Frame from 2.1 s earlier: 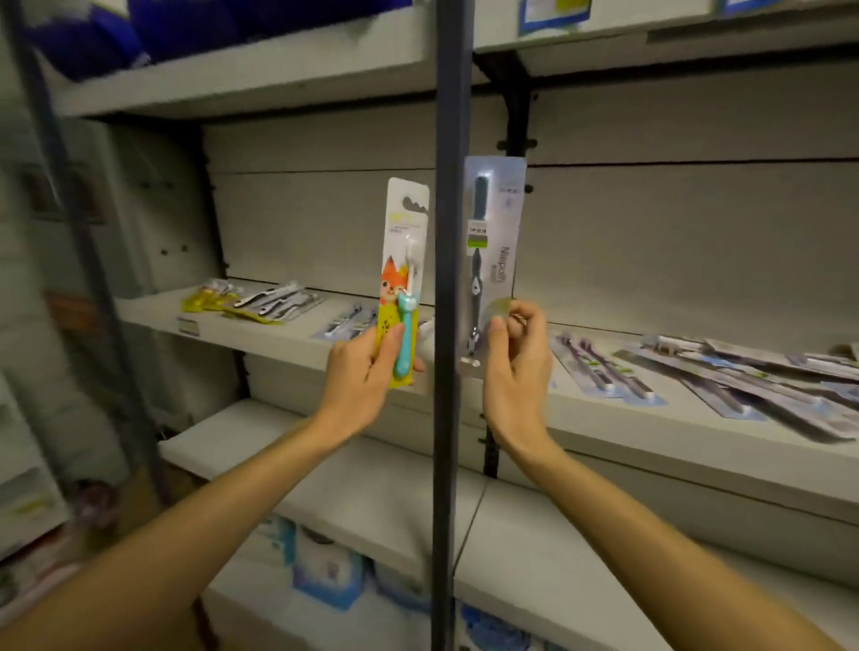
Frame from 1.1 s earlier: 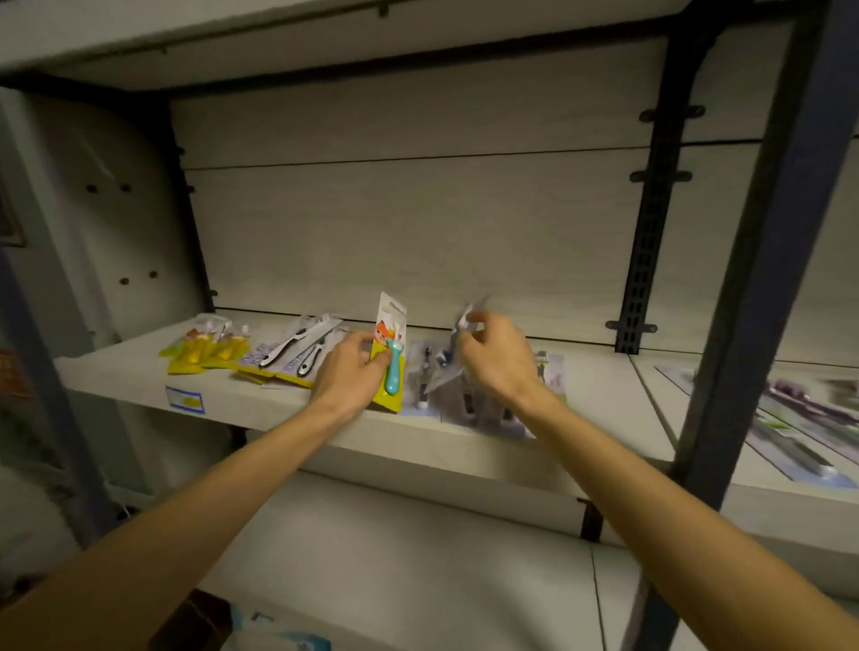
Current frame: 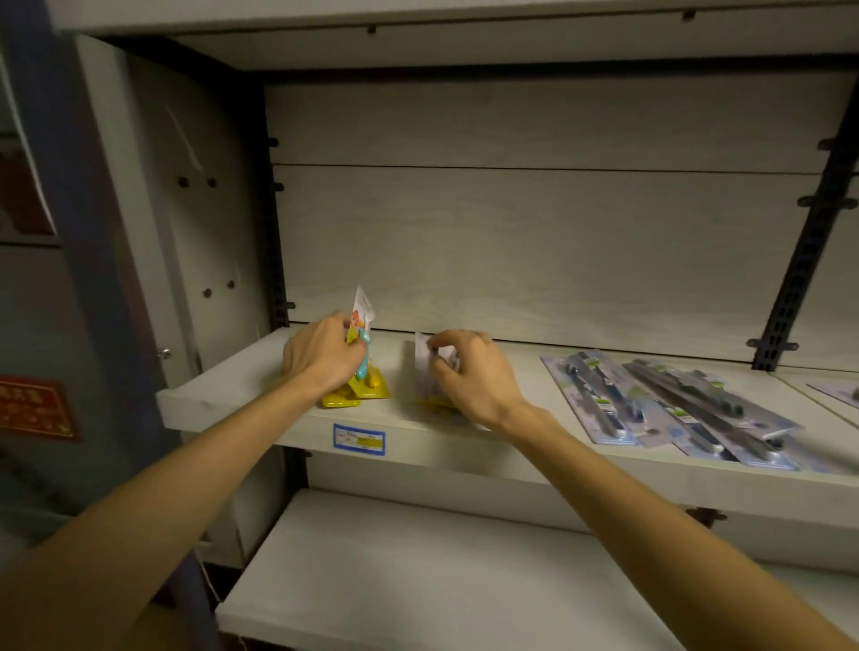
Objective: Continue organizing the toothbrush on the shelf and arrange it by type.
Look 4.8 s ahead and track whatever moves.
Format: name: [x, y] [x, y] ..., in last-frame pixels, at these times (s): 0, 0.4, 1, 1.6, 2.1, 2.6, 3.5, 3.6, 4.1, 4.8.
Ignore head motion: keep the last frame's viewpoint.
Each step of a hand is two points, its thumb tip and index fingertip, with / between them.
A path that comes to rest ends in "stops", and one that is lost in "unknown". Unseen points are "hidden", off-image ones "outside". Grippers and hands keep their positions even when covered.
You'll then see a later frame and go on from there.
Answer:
yellow fox children's toothbrush pack: [360, 336] [335, 367] stops
left hand: [362, 334]/[352, 322] [340, 357]/[328, 339] [448, 363]/[442, 342] outside outside outside outside outside outside outside
right hand: [436, 356]/[429, 345] [384, 358]/[383, 348] [510, 375]/[514, 352] outside outside outside outside outside outside outside

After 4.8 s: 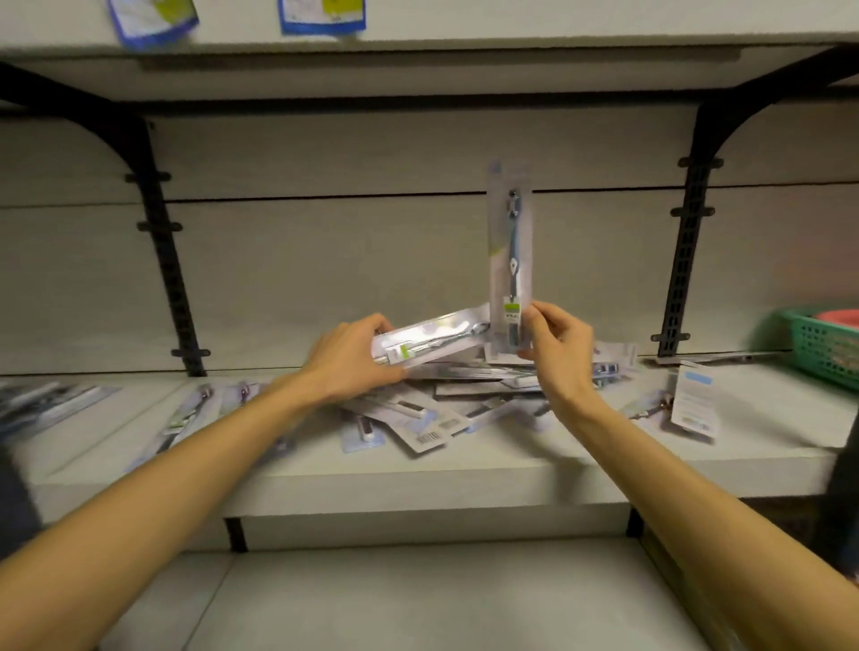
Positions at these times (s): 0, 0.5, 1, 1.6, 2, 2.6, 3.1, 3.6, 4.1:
lavender pack with dark green toothbrush: [429, 338] [222, 269] outside outside outside outside outside outside outside
lavender pack with blue toothbrush: [509, 262] [293, 267] outside outside outside outside outside outside outside
left hand: [407, 371]/[389, 343] [219, 349]/[191, 348] outside outside outside outside outside outside outside
right hand: [528, 312]/[510, 308] [315, 323]/[295, 329] outside outside outside outside outside outside outside

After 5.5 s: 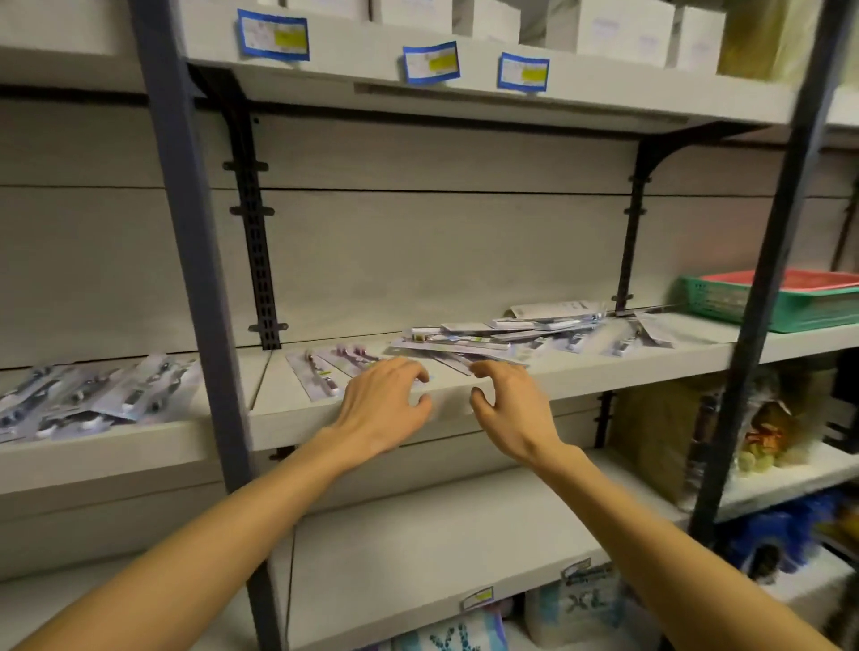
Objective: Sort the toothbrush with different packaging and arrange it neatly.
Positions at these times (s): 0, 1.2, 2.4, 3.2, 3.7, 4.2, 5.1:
lavender pack with brown toothbrush: [317, 372] [372, 319] [397, 336] [397, 336] hidden hidden hidden
lavender pack with dark toothbrush: hidden [482, 319] [472, 324] [400, 293] [339, 309] [327, 357] [355, 354]
lavender pack with brown toothbrush: hidden [499, 344] [482, 338] [464, 303] [407, 307] [348, 360] [362, 366]
left hand: [427, 391]/[426, 376] [327, 335]/[320, 345] [424, 335]/[428, 331] [401, 320]/[381, 314] [326, 324]/[338, 342] [313, 352]/[322, 353] [395, 365]/[361, 352]
right hand: [475, 389]/[470, 367] [366, 344]/[373, 349] [499, 348]/[489, 344] [487, 309]/[479, 315] [429, 324]/[423, 304] [359, 355]/[359, 356] [413, 361]/[411, 369]

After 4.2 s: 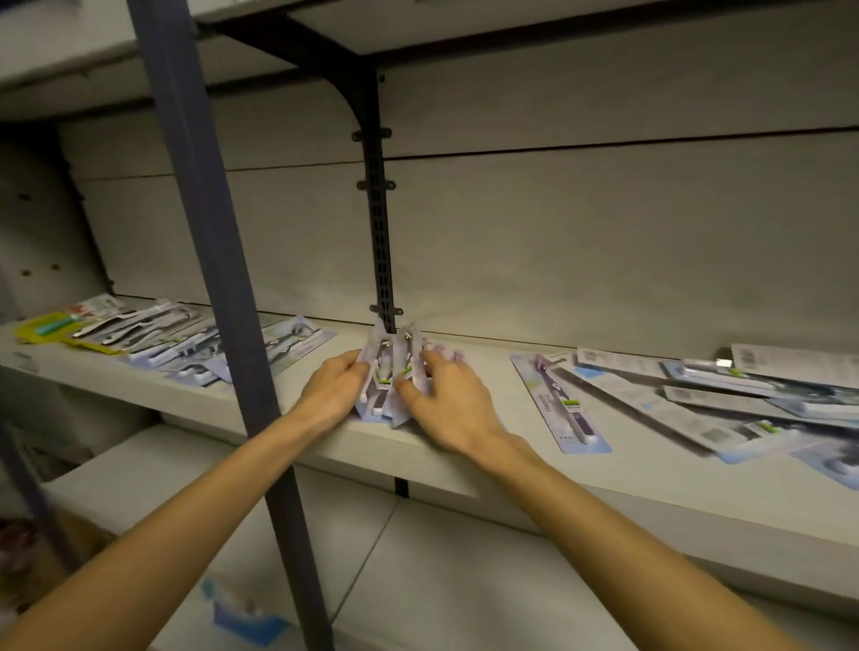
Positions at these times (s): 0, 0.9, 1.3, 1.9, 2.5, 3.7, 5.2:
lavender pack with dark toothbrush: [374, 369] [417, 367] stops
lavender pack with brown toothbrush: [407, 376] [440, 382] [440, 382] [440, 382] [440, 382] hidden hidden
lavender pack with purple toothbrush: [651, 407] [651, 407] [599, 388] [627, 389] [546, 380] stops
lavender pack with dark green toothbrush: hidden hidden hidden hidden hidden [552, 283] [82, 362]
lavender toothbrush blister pack: hidden hidden hidden hidden [772, 384] [738, 308] [123, 372]
left hand: [364, 359]/[381, 361] [447, 404]/[433, 367] [535, 395]/[531, 368] [573, 424]/[568, 375] [639, 365]/[640, 342] [519, 300]/[510, 328] [65, 370]/[78, 365]
right hand: [401, 378]/[416, 376] [488, 400]/[491, 408] [600, 392]/[620, 391] [625, 395]/[629, 379] [746, 391]/[738, 357] [733, 327]/[735, 278] [178, 415]/[146, 373]

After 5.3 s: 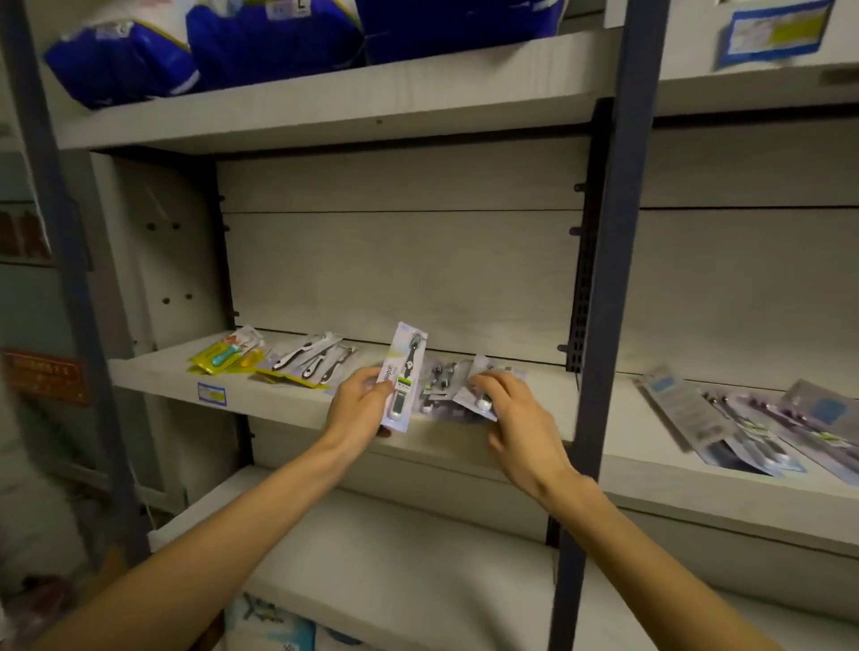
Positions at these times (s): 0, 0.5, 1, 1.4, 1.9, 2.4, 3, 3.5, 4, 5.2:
lavender pack with dark green toothbrush: [401, 377] [450, 363] [470, 384] [480, 387] [480, 385] [472, 382] hidden hidden hidden hidden
lavender toothbrush blister pack: [482, 387] [475, 379] [504, 379] [512, 380] [519, 383] [503, 385] stops
left hand: [384, 383]/[392, 374] [453, 355]/[455, 345] [474, 380]/[478, 368] [492, 387]/[494, 364] [482, 378]/[486, 364] [470, 372]/[469, 362] [761, 516]/[743, 455] outside outside outside
right hand: [499, 424]/[472, 385] [471, 391]/[475, 363] [487, 373]/[504, 368] [510, 382]/[513, 365] [506, 378]/[522, 390] [509, 395]/[515, 376] [849, 538]/outside outside outside outside

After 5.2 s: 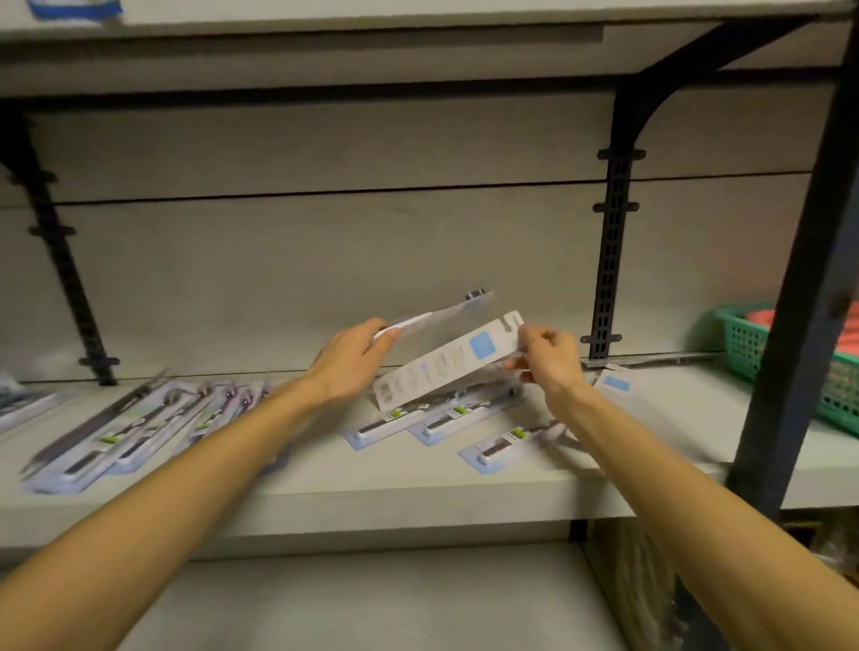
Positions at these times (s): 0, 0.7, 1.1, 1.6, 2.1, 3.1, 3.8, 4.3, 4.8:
lavender pack with blue toothbrush: [432, 318] [252, 296] outside outside outside outside outside stops
white-backed lavender toothbrush pack: [450, 361] [392, 310] [175, 386] outside outside outside stops
left hand: [394, 329]/[389, 346] [239, 350]/[230, 340] outside outside outside outside outside outside outside
right hand: [527, 331]/[521, 340] [456, 240]/[448, 262] [98, 433]/[122, 374] outside outside outside outside outside outside

